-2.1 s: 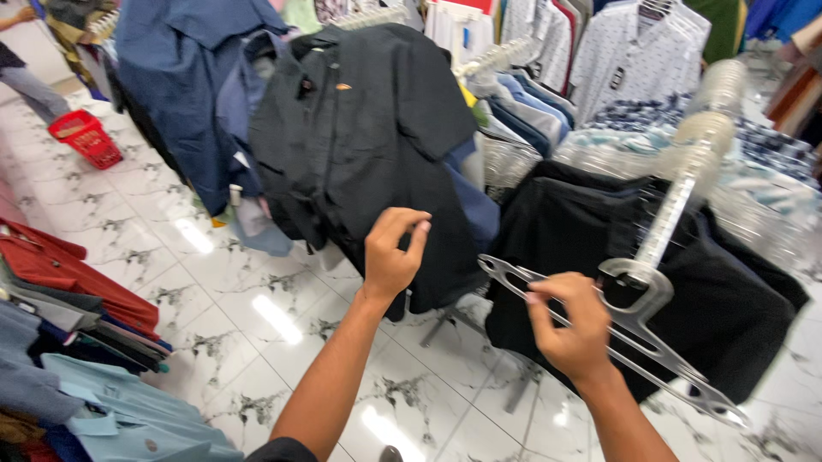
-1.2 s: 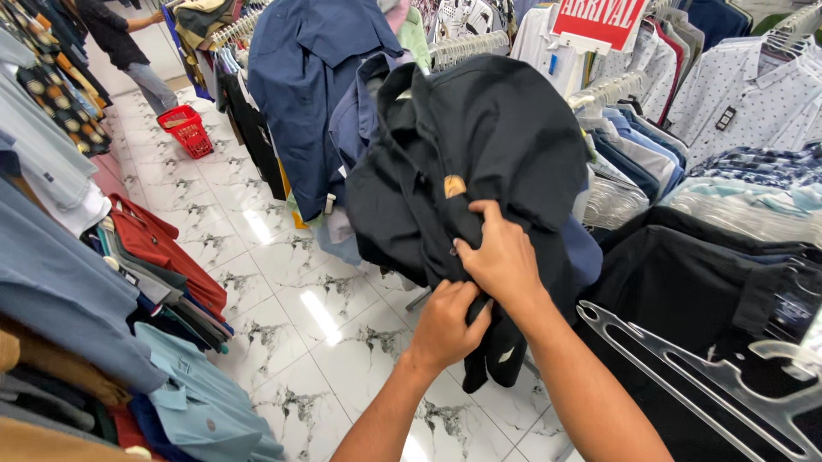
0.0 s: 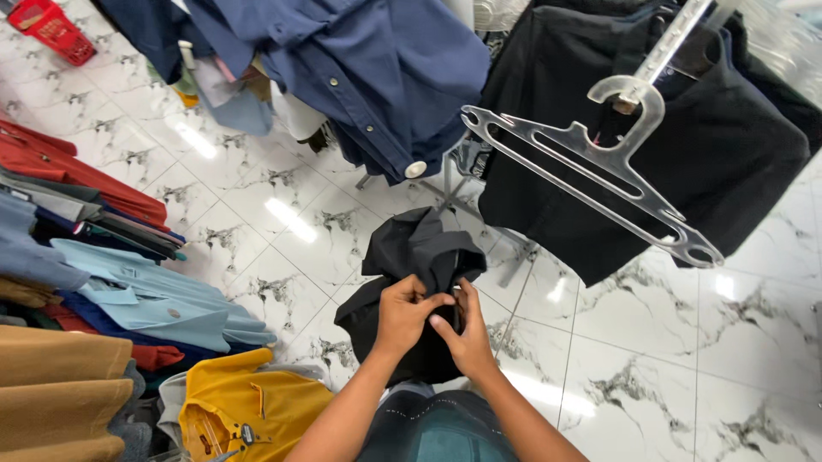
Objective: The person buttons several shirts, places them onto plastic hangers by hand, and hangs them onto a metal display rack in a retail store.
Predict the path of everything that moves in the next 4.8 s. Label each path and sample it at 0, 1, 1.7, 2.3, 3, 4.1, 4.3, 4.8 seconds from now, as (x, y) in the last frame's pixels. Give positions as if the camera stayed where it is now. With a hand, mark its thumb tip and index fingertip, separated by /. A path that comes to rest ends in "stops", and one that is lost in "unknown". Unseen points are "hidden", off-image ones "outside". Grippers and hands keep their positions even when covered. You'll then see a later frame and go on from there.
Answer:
black short-sleeved button shirt: (411, 276) (506, 280) (488, 188) (512, 178) (520, 190) (588, 211) (579, 200) (547, 199)
clear plastic hanger: (597, 173) (597, 173) (597, 181) (611, 184) (606, 173) (606, 154) (607, 146) (589, 158)
left hand: (449, 295)/(413, 306) (450, 252)/(454, 245) (461, 107)/(465, 106) (499, 84)/(505, 85) (569, 110)/(598, 108) (573, 129)/(577, 125) (575, 128)/(575, 122) (556, 112)/(572, 94)
right hand: (435, 316)/(457, 279) (567, 232)/(575, 216) (570, 176)/(572, 172) (592, 185)/(592, 179) (575, 182)/(578, 177) (765, 196)/(783, 178) (687, 184)/(702, 164) (641, 170)/(653, 163)

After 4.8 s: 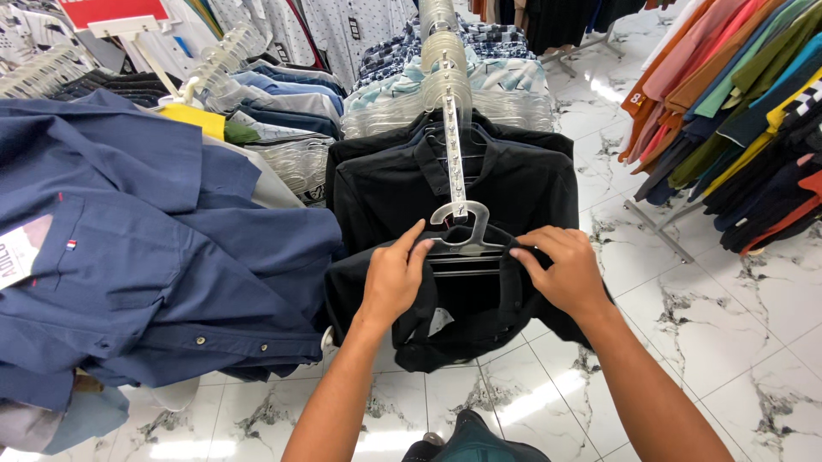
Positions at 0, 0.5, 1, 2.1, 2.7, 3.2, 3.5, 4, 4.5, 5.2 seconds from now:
black short-sleeved button shirt: (465, 305) (457, 299) (456, 300) (460, 301) (465, 305) (460, 305) (451, 309) (464, 306) (475, 317) (447, 335)
left hand: (425, 244)/(424, 223) (394, 251)/(383, 227) (386, 255)/(389, 256) (341, 292)/(342, 286) (349, 317)/(333, 341) (361, 398)/(334, 403) (396, 373)/(367, 364) (364, 350)/(373, 347) (385, 337)/(387, 325) (352, 383)/(350, 378)
right hand: (512, 248)/(516, 239) (514, 254)/(506, 246) (524, 235)/(519, 236) (578, 261)/(589, 253) (597, 268)/(603, 256) (587, 314)/(621, 306) (523, 346)/(542, 314) (557, 323)/(564, 317) (558, 348)/(566, 344) (546, 379)/(550, 396)

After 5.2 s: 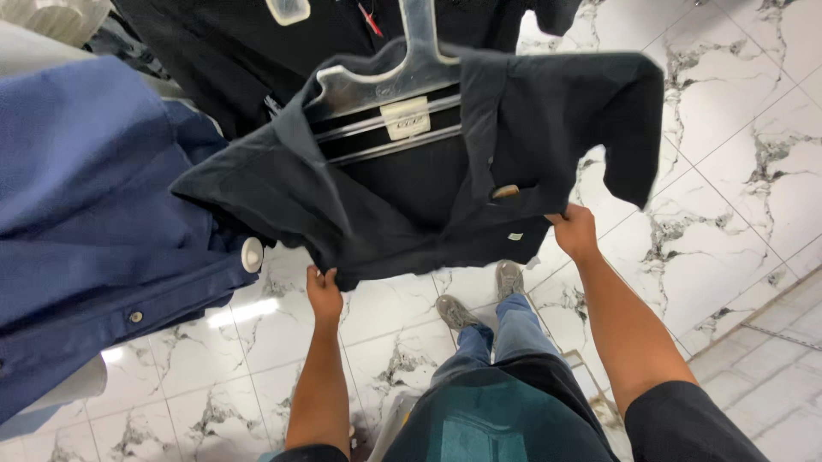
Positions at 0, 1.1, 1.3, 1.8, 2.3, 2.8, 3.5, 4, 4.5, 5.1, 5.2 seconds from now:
black short-sleeved button shirt: (424, 186) (444, 222) (436, 195) (442, 184) (414, 187) (389, 190) (440, 187) (443, 200) (439, 197) (445, 161) (446, 161)
left hand: (330, 267)/(326, 263) (341, 316)/(344, 324) (340, 304)/(347, 314) (381, 326)/(374, 320) (390, 345)/(387, 357) (409, 376)/(386, 373) (448, 288)/(420, 277) (444, 325)/(437, 313) (457, 333)/(456, 328) (483, 286)/(479, 280) (481, 283)/(480, 278)
right hand: (549, 205)/(555, 222) (543, 269)/(564, 279) (542, 259)/(552, 259) (546, 263)/(554, 266) (448, 237)/(474, 229) (447, 245)/(448, 245) (478, 314)/(479, 315) (480, 321)/(480, 324) (484, 333)/(485, 333) (496, 282)/(499, 281) (505, 278)/(506, 278)

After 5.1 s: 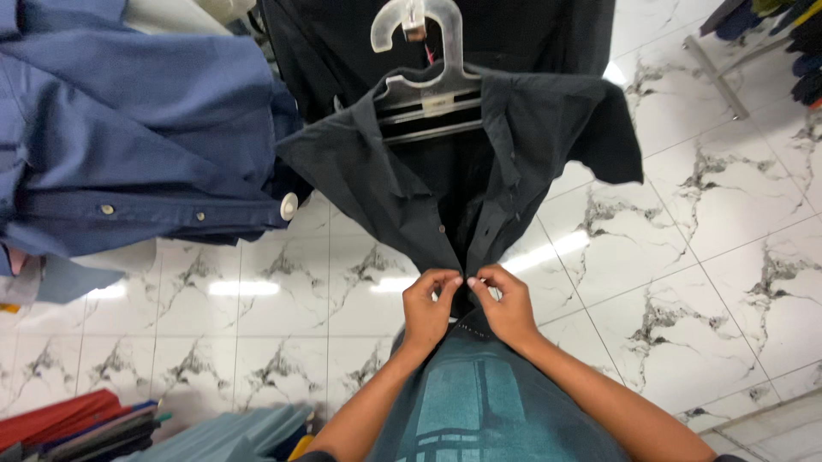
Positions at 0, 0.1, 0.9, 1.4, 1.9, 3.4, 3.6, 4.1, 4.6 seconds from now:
left hand: (459, 278)/(458, 272) (459, 275)/(459, 271) (459, 270)/(461, 261) (463, 261)/(464, 258) (461, 264)/(466, 265) (433, 233)/(408, 215) (430, 239)/(427, 221) (446, 247)/(446, 242) (453, 248)/(456, 243)
right hand: (472, 280)/(474, 281) (480, 280)/(481, 280) (475, 273)/(467, 272) (468, 263)/(470, 262) (469, 265)/(470, 262) (472, 262)/(474, 260) (473, 258)/(473, 259) (468, 255)/(465, 251) (468, 252)/(467, 252)

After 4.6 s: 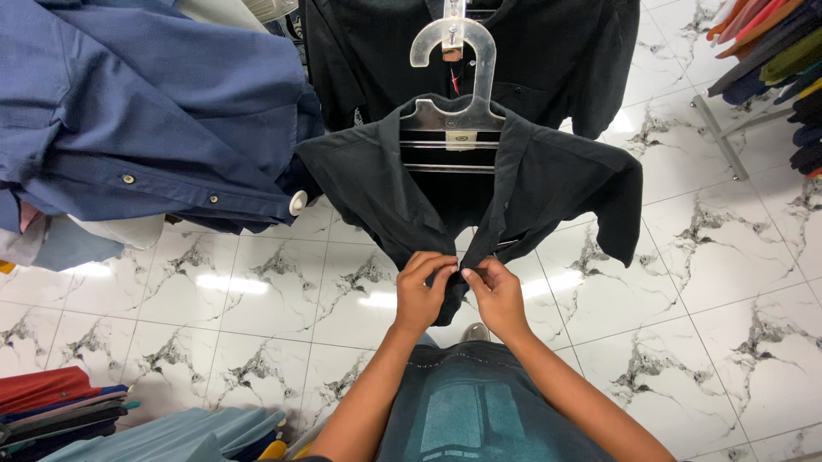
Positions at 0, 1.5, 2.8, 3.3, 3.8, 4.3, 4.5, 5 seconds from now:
left hand: (454, 264)/(458, 259) (464, 261)/(464, 256) (452, 247)/(452, 242) (455, 245)/(450, 222) (439, 204)/(428, 222) (450, 226)/(431, 220) (462, 238)/(449, 231) (467, 235)/(462, 229)
right hand: (467, 271)/(466, 270) (469, 266)/(468, 261) (464, 253)/(466, 252) (479, 226)/(484, 229) (464, 245)/(474, 257) (467, 230)/(470, 238) (466, 234)/(467, 234) (474, 238)/(477, 242)

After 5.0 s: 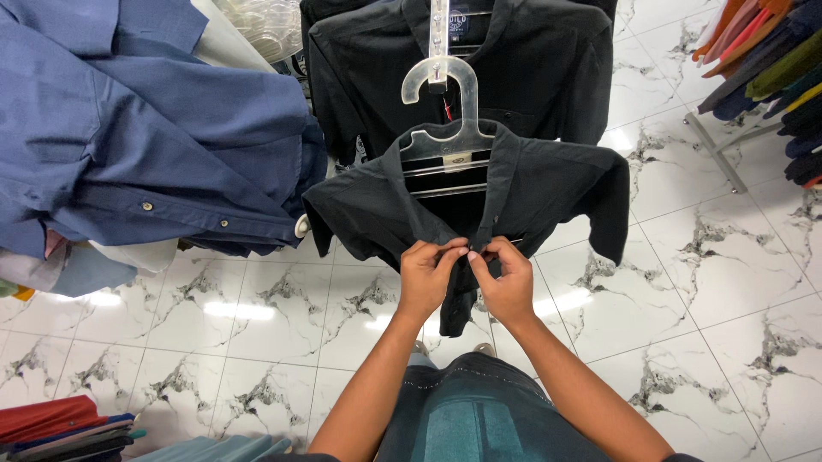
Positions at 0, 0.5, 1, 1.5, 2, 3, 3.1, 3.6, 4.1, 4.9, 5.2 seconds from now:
left hand: (465, 249)/(460, 244) (465, 247)/(463, 237) (463, 247)/(463, 237) (477, 246)/(463, 237) (463, 236)/(463, 231) (416, 228)/(412, 223) (392, 231)/(385, 226) (372, 228)/(356, 225) (372, 234)/(352, 223) (365, 266)/(358, 266) (344, 265)/(351, 270)
right hand: (472, 252)/(474, 255) (473, 247)/(477, 249) (476, 245)/(474, 244) (477, 243)/(475, 243) (473, 241)/(475, 235) (495, 231)/(497, 230) (505, 234)/(506, 231) (524, 217)/(548, 199) (531, 229)/(544, 221) (531, 250)/(544, 245) (537, 243)/(543, 240)

